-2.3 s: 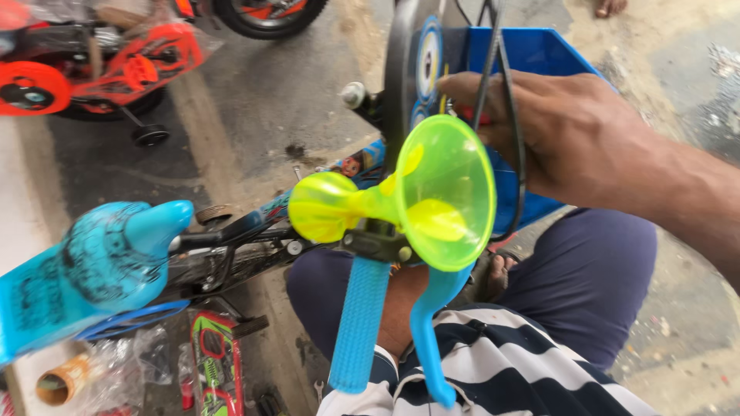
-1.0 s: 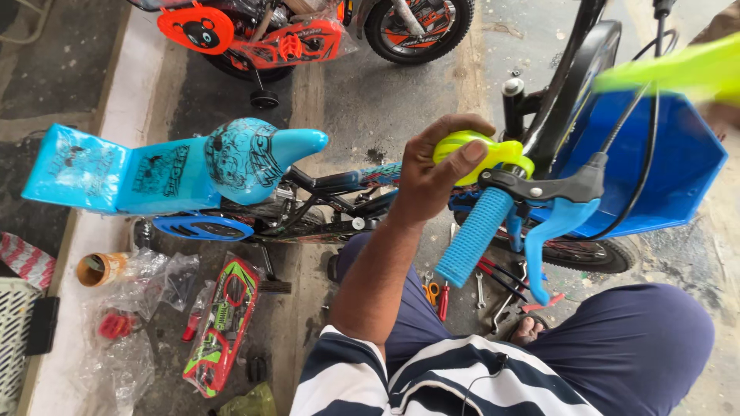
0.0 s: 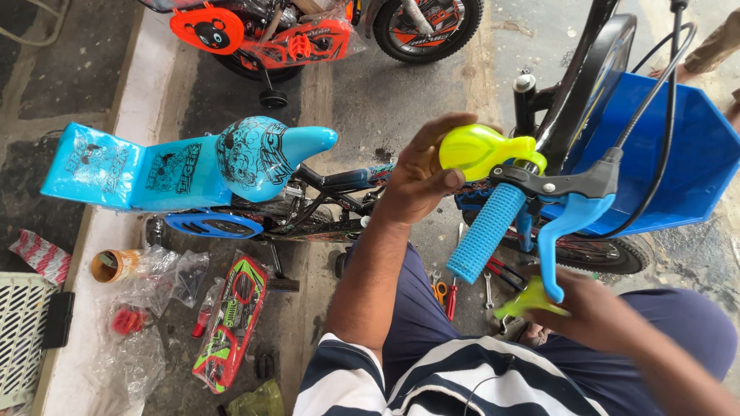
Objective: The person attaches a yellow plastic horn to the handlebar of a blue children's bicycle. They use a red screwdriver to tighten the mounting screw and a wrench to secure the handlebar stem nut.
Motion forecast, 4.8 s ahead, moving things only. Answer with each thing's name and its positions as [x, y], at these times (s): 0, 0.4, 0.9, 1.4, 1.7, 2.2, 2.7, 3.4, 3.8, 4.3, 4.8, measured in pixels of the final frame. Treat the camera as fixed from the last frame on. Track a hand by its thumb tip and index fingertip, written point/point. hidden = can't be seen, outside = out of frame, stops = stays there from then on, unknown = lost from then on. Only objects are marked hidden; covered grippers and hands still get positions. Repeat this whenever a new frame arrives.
yellow horn bulb with clamp: [480, 151] [479, 156] [470, 148] [470, 148] [470, 148] [470, 148] [470, 148] [470, 148] [470, 148] [647, 59] [635, 30]
translucent green horn funnel: [530, 300] [485, 306] [463, 297] stops
red-handled screwdriver: hidden hidden hidden [514, 315] [579, 308] [481, 284] [476, 279] [500, 274] [637, 273] [708, 97] [620, 131]
blue children's bicycle: [372, 185] [372, 185] [372, 185] [372, 185] [372, 185] [372, 185] [372, 185] [372, 185] [372, 185] [420, 165] [454, 150]
left hand: [456, 178]/[469, 121] [495, 176]/[507, 129] [436, 213]/[436, 205] [490, 319]/[503, 304] [412, 274]/[422, 269] [433, 260]/[441, 249] [446, 266]/[451, 259] [503, 278]/[501, 266] [449, 203]/[417, 158] [680, 113]/outside outside
right hand: [533, 317]/[532, 275] [478, 318]/[476, 287] [463, 285]/[472, 272] [515, 324]/[506, 296] [575, 314]/[569, 303] [496, 314]/[501, 287] [501, 301]/[489, 284] [508, 296]/[510, 281] [621, 272]/[645, 258] [694, 94]/[695, 84] [621, 148]/[615, 121]

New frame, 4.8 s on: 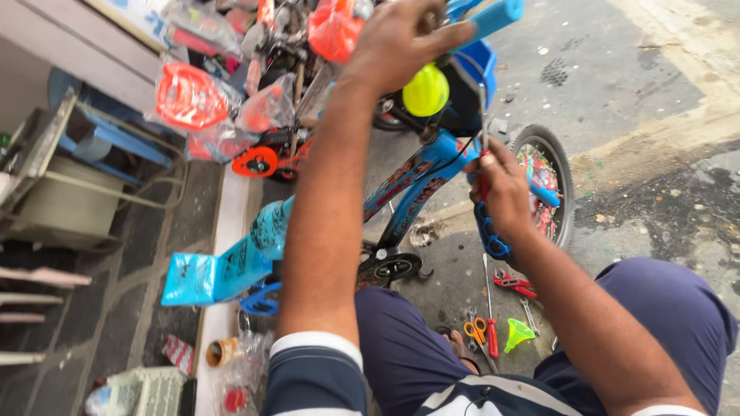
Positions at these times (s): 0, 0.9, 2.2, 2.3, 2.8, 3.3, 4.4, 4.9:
yellow horn bulb with clamp: [424, 90] [433, 95] [429, 104] [430, 104] [430, 106] [428, 106] [429, 108] [416, 104]
red-handled screwdriver: [483, 144] [464, 136] [453, 144] [451, 143] [456, 145] [449, 144] [458, 153] [449, 230]
blue children's bicycle: [391, 196] [400, 197] [402, 195] [401, 195] [401, 195] [400, 196] [401, 197] [360, 208]
left hand: [469, 44]/[441, 26] [467, 47]/[449, 25] [471, 46]/[443, 18] [471, 48]/[442, 11] [474, 49]/[445, 13] [474, 45]/[444, 20] [482, 49]/[451, 14] [539, 46]/[521, 21]
right hand: [487, 156]/[480, 138] [474, 144]/[459, 138] [460, 145]/[453, 141] [464, 144]/[450, 144] [465, 149]/[464, 141] [455, 150]/[456, 141] [458, 177]/[466, 169] [492, 322]/[491, 319]

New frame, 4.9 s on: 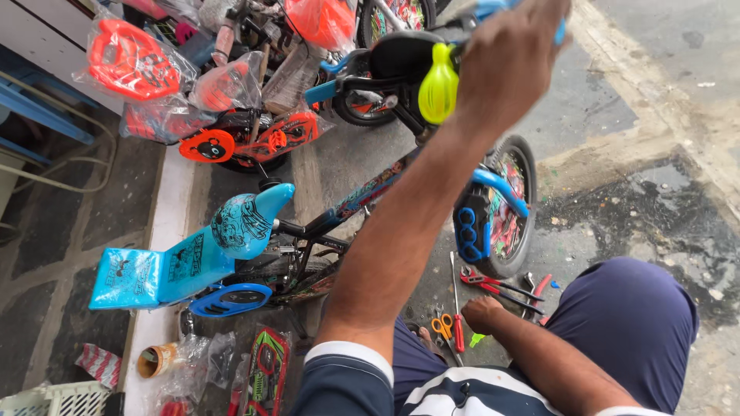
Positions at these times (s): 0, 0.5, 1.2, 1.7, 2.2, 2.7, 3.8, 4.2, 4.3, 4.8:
yellow horn bulb with clamp: [438, 89] [438, 89] [404, 125] [404, 123] [405, 122] [403, 124] [412, 129] [381, 134] stops
red-handled screwdriver: [470, 229] [467, 307] stops
blue children's bicycle: [372, 194] [340, 210] [331, 212] [349, 202] stops
left hand: [574, 41]/[559, 15] [433, 215]/[427, 205] [417, 146]/[407, 112] [419, 145]/[408, 112] [420, 145]/[410, 112] [416, 147]/[410, 114] [414, 144]/[405, 114] [434, 180]/[411, 160] [427, 171]/[422, 150] [416, 153]/[421, 136]
right hand: [468, 315]/[466, 312] [472, 208]/[467, 190] [447, 141]/[442, 138] [448, 139]/[441, 137] [448, 134]/[443, 135] [447, 132]/[444, 130] [442, 145]/[440, 131] [446, 144]/[444, 130] [444, 148]/[444, 139] [447, 149]/[448, 146]

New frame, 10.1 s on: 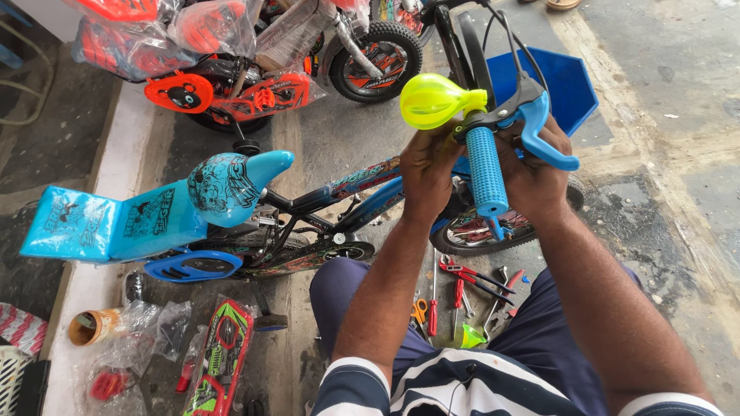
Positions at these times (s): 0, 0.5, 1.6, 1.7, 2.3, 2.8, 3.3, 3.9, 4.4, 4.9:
yellow horn bulb with clamp: [436, 101] [449, 77] [463, 67] [461, 69] [461, 72] [422, 97] [415, 100] [422, 106] [423, 97] [425, 106]
left hand: [459, 139]/[458, 120] [442, 100]/[422, 48] [479, 95]/[455, 33] [481, 87]/[456, 37] [481, 90]/[463, 38] [434, 104]/[416, 66] [420, 106]/[408, 67] [440, 138]/[430, 96] [449, 138]/[449, 114] [447, 139]/[451, 119]
right hand: [488, 136]/[496, 133] [516, 135]/[513, 124] [495, 122]/[498, 111] [493, 119]/[497, 111] [486, 121]/[490, 111] [488, 124]/[494, 113] [478, 143]/[481, 135] [478, 142]/[488, 134] [486, 134]/[491, 134] [490, 135]/[492, 130]

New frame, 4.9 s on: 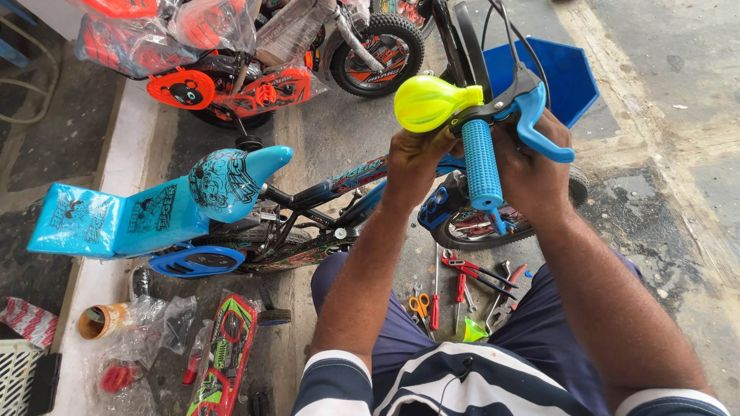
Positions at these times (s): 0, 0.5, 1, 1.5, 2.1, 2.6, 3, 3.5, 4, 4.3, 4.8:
yellow horn bulb with clamp: [431, 103] [432, 101] [431, 105] [429, 106] [428, 109] [429, 97] [431, 95] [438, 94] [441, 83] [440, 78] [446, 76]
left hand: [453, 136]/[457, 115] [456, 137]/[456, 113] [457, 140]/[455, 113] [456, 139]/[455, 113] [456, 140]/[457, 117] [451, 132]/[455, 114] [452, 132]/[449, 111] [453, 132]/[460, 111] [443, 123]/[454, 109] [444, 117]/[449, 107] [447, 114]/[451, 104]
right hand: [496, 131]/[497, 126] [496, 130]/[497, 123] [495, 130]/[495, 123] [494, 129]/[495, 124] [494, 128]/[496, 123] [501, 152]/[501, 148] [488, 157]/[488, 153] [473, 144]/[480, 135] [493, 124]/[508, 126] [484, 133]/[496, 110] [476, 142]/[493, 115]

